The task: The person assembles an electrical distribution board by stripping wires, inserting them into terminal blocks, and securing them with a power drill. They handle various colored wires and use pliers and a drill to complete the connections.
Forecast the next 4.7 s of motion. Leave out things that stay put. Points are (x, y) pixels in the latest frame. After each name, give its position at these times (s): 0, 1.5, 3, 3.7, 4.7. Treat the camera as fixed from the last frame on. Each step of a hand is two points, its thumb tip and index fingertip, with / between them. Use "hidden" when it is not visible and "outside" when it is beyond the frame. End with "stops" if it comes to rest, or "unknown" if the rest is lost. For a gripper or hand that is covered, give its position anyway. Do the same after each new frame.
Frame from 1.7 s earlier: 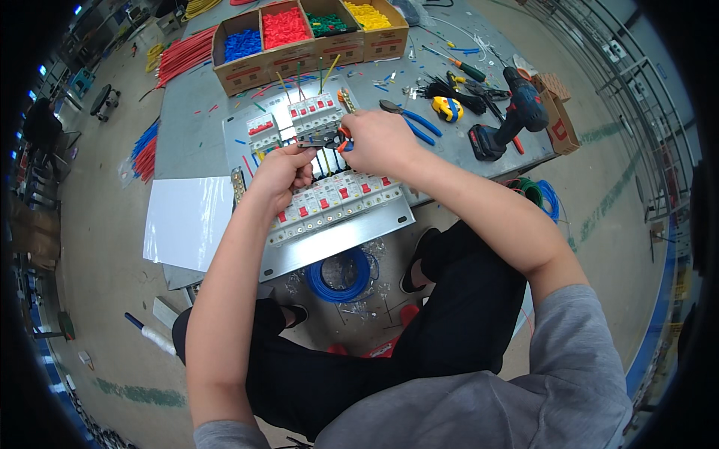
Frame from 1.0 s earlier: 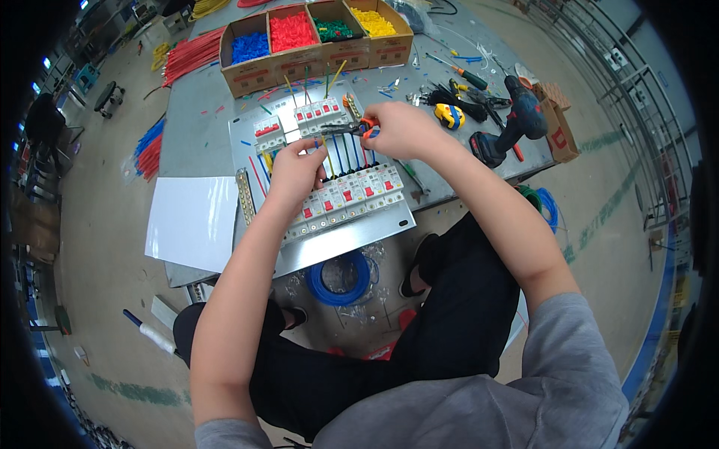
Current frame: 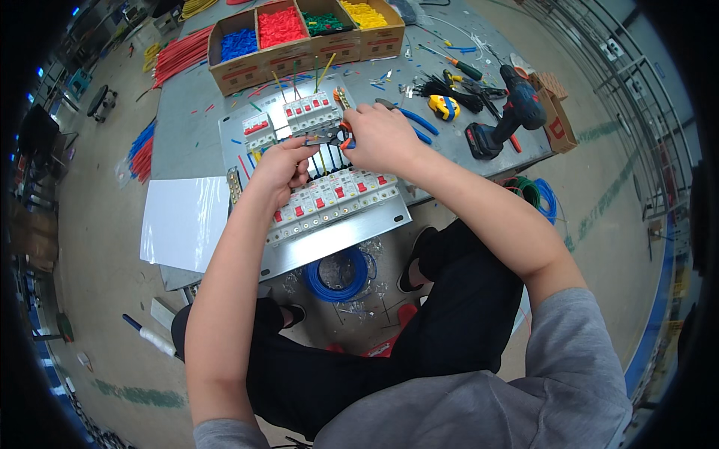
wire stripper with orange and blue handles: (343, 137) (355, 102) (323, 143) (324, 143) (332, 139)
left hand: (316, 147)/(318, 141) (323, 143)/(322, 144) (299, 152)/(298, 153) (297, 151)/(300, 153) (306, 147)/(313, 150)
right hand: (352, 152)/(354, 124) (341, 115)/(357, 110) (335, 154)/(338, 135) (335, 153)/(337, 136) (327, 157)/(347, 148)

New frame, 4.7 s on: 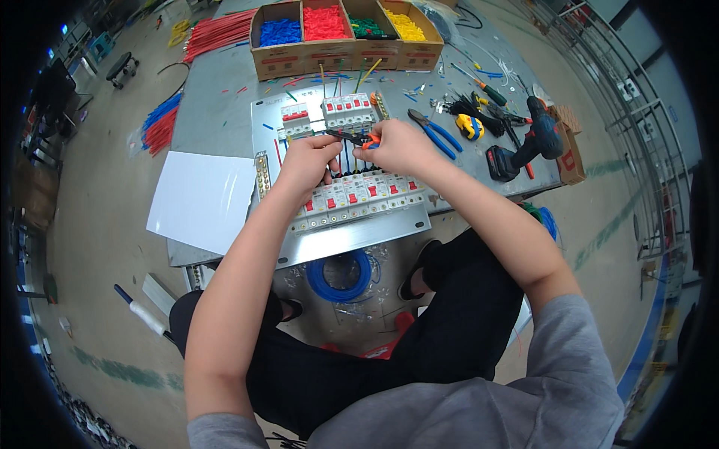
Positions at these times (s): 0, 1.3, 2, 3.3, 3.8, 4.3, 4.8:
wire stripper with orange and blue handles: (366, 139) (358, 141) (388, 113) (352, 151) (351, 150) (355, 145) (386, 102)
left hand: (340, 143)/(346, 147) (333, 144)/(333, 153) (335, 136)/(339, 133) (319, 154)/(324, 145) (319, 154)/(325, 146) (325, 150)/(330, 152) (323, 145)/(327, 138)
right hand: (360, 156)/(378, 151) (364, 154)/(363, 130) (377, 129)/(381, 108) (368, 167)/(369, 143) (368, 168)/(366, 143) (360, 162)/(369, 147) (373, 115)/(384, 112)

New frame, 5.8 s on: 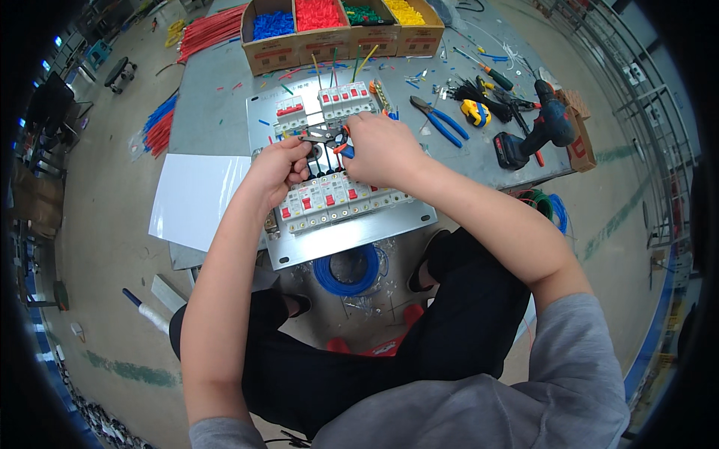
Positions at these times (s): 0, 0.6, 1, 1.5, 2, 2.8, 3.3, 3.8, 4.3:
wire stripper with orange and blue handles: (340, 140) (337, 141) (338, 141) (345, 140) (358, 134) (331, 147) (330, 147) (330, 145) (360, 124)
left hand: (309, 144)/(310, 147) (309, 144)/(315, 142) (310, 144)/(316, 142) (315, 143)/(322, 141) (292, 146)/(299, 134) (303, 151)/(308, 153) (305, 151)/(309, 154) (305, 149)/(312, 153) (309, 143)/(317, 136)
right hand: (350, 159)/(360, 136) (345, 159)/(356, 135) (348, 159)/(353, 133) (347, 159)/(362, 153) (363, 155)/(370, 140) (340, 166)/(349, 143) (340, 165)/(348, 141) (341, 163)/(347, 141) (338, 129)/(350, 130)

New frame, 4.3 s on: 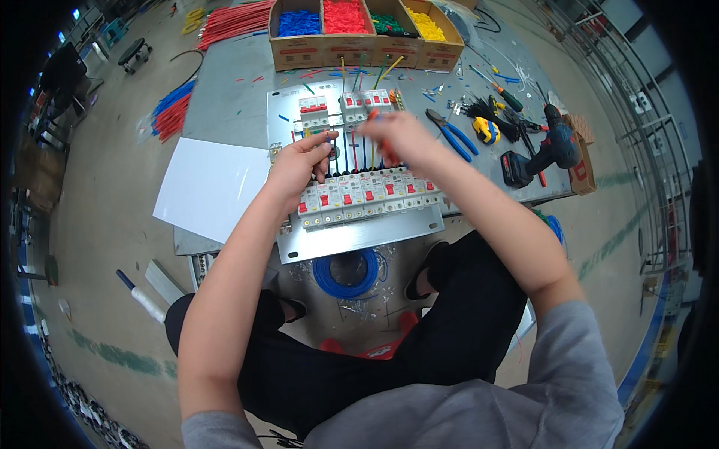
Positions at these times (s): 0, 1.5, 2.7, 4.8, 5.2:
wire stripper with orange and blue handles: (380, 130) (337, 151) (339, 148) (334, 151) (333, 152)
left hand: (328, 143)/(335, 137) (310, 150)/(318, 150) (314, 147)/(320, 150) (307, 150)/(310, 154) (303, 149)/(310, 155)
right hand: (360, 132)/(369, 134) (351, 167)/(356, 146) (346, 163)/(357, 152) (344, 169)/(349, 151) (347, 168)/(348, 151)

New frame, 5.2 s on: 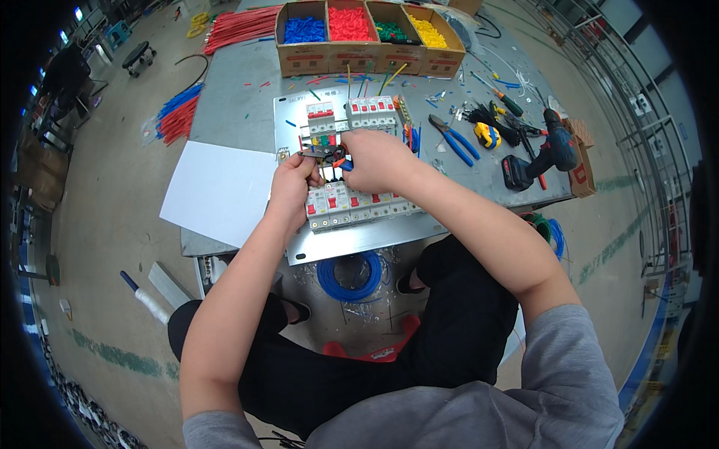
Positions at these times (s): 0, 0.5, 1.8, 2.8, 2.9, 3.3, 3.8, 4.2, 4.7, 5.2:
wire stripper with orange and blue handles: (342, 156) (344, 156) (354, 110) (327, 156) (326, 157) (326, 157) (328, 157) (329, 155) (368, 90) (447, 109)
left hand: (312, 152)/(319, 159) (316, 153)/(321, 163) (303, 151)/(297, 139) (302, 156)/(309, 152) (302, 156)/(308, 152) (303, 156)/(309, 153) (304, 156)/(311, 153) (305, 155)/(313, 153) (308, 151)/(312, 137) (298, 147)/(301, 142)
right hand: (355, 172)/(356, 155) (352, 173)/(361, 159) (356, 132)/(363, 117) (336, 173)/(343, 150) (336, 173)/(343, 150) (338, 171)/(342, 150) (341, 172)/(343, 150) (339, 170)/(344, 152) (353, 106)/(359, 104) (426, 118)/(437, 97)

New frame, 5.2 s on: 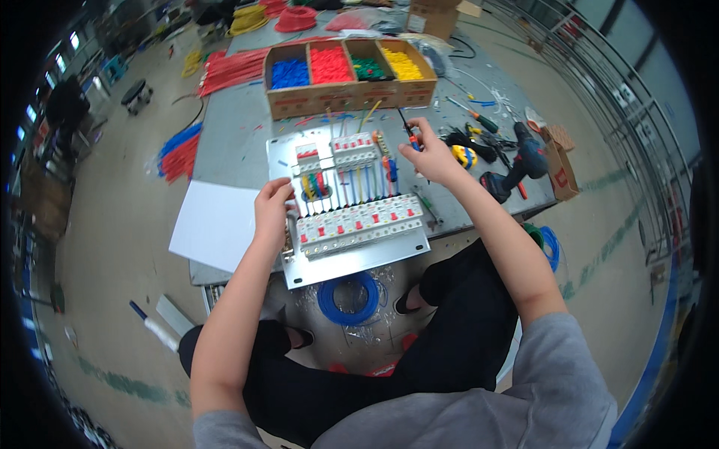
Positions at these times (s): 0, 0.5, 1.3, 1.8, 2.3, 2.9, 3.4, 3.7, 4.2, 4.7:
wire stripper with orange and blue handles: (413, 138) (438, 198) (429, 198) stops
left hand: (287, 186)/(290, 181) (271, 190)/(275, 186) outside/(551, 397) unknown
right hand: (397, 149)/(406, 128) (427, 207)/(432, 187) (405, 168)/(410, 162) (407, 165)/(411, 159) (409, 161)/(410, 159) (409, 163)/(408, 161) (401, 170)/(402, 165) (403, 174)/(404, 168) (398, 182)/(400, 174) (392, 184)/(395, 177)

